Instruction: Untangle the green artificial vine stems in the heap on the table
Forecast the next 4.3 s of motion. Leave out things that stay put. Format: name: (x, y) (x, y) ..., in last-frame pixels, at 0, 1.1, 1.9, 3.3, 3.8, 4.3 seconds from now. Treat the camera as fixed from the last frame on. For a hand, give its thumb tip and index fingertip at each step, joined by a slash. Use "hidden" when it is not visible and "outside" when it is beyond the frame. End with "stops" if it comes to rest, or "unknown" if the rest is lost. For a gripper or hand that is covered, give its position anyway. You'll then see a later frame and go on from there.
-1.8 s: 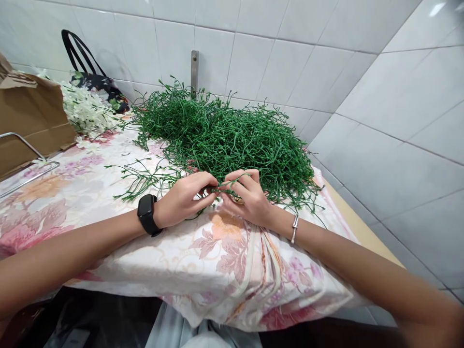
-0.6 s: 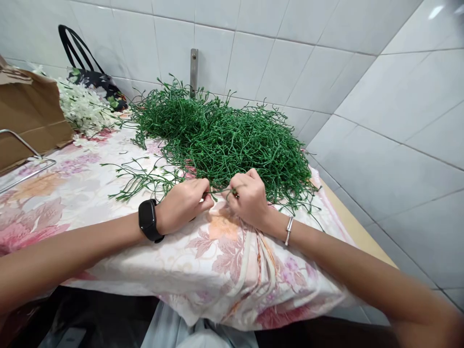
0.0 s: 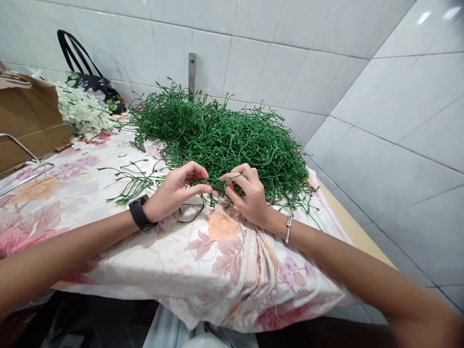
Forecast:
branched green artificial vine stem: (163, 181) (166, 181) (171, 181) (154, 175) (153, 176) (160, 177)
left hand: (212, 188)/(209, 178) (213, 186)/(213, 189) (213, 187)/(215, 190) (201, 173)/(201, 170) (201, 172)/(202, 169) (209, 190)/(210, 179)
right hand: (228, 183)/(223, 180) (221, 188)/(223, 189) (222, 187)/(224, 189) (230, 178)/(240, 190) (230, 177)/(231, 179) (217, 195)/(215, 188)

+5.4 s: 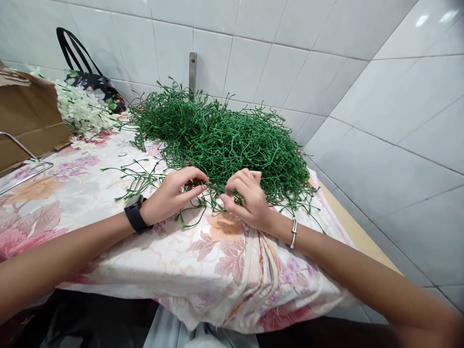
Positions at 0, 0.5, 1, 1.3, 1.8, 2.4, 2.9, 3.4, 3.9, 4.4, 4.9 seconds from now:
branched green artificial vine stem: (162, 179) (165, 179) (164, 179) (162, 177) (168, 180) (171, 181) stops
left hand: (207, 187)/(211, 184) (205, 186)/(211, 183) (211, 193)/(212, 186) (211, 189)/(209, 181) (213, 195)/(213, 191) (215, 198)/(214, 198) (214, 201)/(213, 201) (217, 197)/(214, 194) (216, 196)/(209, 201) stops
right hand: (223, 195)/(228, 194) (216, 203)/(214, 187) (221, 195)/(220, 195) (222, 192)/(221, 192) (217, 199)/(214, 194) (218, 199)/(223, 203) (220, 200)/(226, 203) (222, 192)/(228, 200) (220, 193)/(227, 200) (222, 189)/(226, 195) (222, 188)/(226, 194)

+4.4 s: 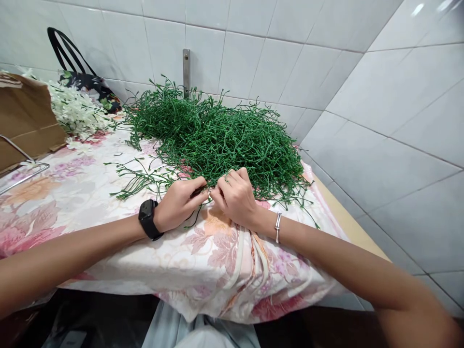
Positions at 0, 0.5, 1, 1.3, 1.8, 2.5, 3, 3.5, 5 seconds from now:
branched green artificial vine stem: (164, 180) (163, 180) (162, 180) (161, 180) (160, 181) (155, 181) (150, 177) (152, 178) (142, 177)
left hand: (209, 190)/(203, 196) (209, 188)/(202, 196) (208, 190)/(200, 196) (209, 189)/(200, 197) (209, 189)/(200, 196) (198, 185)/(191, 195) (196, 167)/(197, 168) (200, 173)/(202, 171) (187, 160)/(187, 163)
right hand: (215, 184)/(219, 190) (215, 183)/(220, 189) (211, 185)/(217, 190) (210, 185)/(216, 190) (210, 184)/(215, 190) (219, 175)/(223, 187) (218, 173)/(223, 175) (211, 180)/(209, 180) (224, 168)/(225, 159)

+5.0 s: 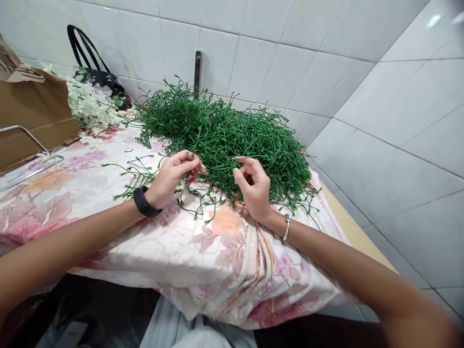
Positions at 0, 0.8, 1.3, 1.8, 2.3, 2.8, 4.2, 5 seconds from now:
branched green artificial vine stem: (157, 175) (155, 174) (160, 176) (163, 177) (163, 178) (159, 176) (169, 174) (167, 174)
left hand: (200, 161)/(200, 164) (205, 166)/(197, 160) (214, 183)/(205, 173) (212, 189)/(210, 179) (216, 187)/(211, 190) (211, 172)/(210, 175) (216, 182)/(205, 194) (208, 185)/(196, 197)
right hand: (235, 171)/(236, 162) (239, 170)/(246, 161) (227, 182)/(226, 171) (218, 189)/(214, 187) (218, 189)/(220, 193) (227, 178)/(229, 168) (222, 184)/(221, 185) (239, 170)/(243, 182)

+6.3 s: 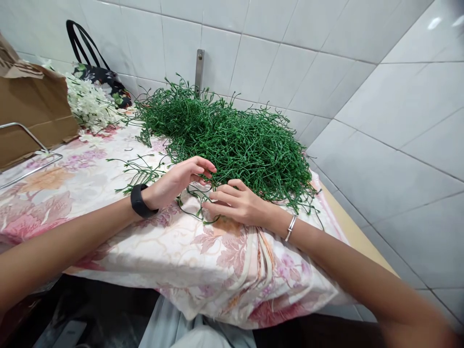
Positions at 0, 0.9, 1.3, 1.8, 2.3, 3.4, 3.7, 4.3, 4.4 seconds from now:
branched green artificial vine stem: (161, 173) (219, 148) (245, 36) (264, 71) (262, 95) (264, 92) (298, 90) (260, 66) (252, 46)
left hand: (205, 169)/(216, 168) (201, 164)/(203, 139) (202, 163)/(222, 139) outside (258, 87)/(256, 91) (226, 103)/(243, 86) (222, 76)/(231, 71) (253, 96)/(249, 95) (245, 80)/(240, 81)
right hand: (218, 211)/(205, 205) (270, 121)/(261, 121) outside outside outside/(309, 6) (360, 24)/(342, 21) (401, 6)/(377, 2) outside (323, 17)/outside

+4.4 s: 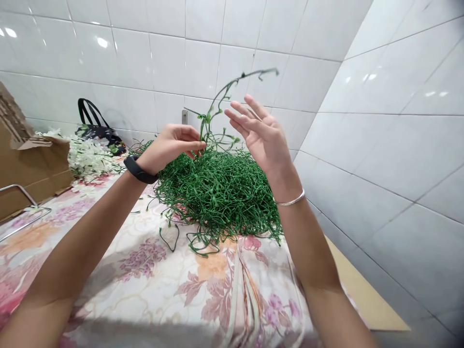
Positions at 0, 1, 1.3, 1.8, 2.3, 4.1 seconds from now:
branched green artificial vine stem: (208, 126) (226, 137) (234, 137) (204, 122) (196, 124) (209, 149)
left hand: (207, 145)/(204, 144) (204, 144)/(205, 132) (211, 163)/(217, 143) (191, 133)/(190, 117) (190, 126)/(189, 119) (210, 149)/(213, 150)
right hand: (243, 116)/(241, 93) (224, 132)/(220, 132) (229, 125)/(224, 127) (239, 126)/(233, 123) (241, 119)/(230, 116) (215, 145)/(209, 150)

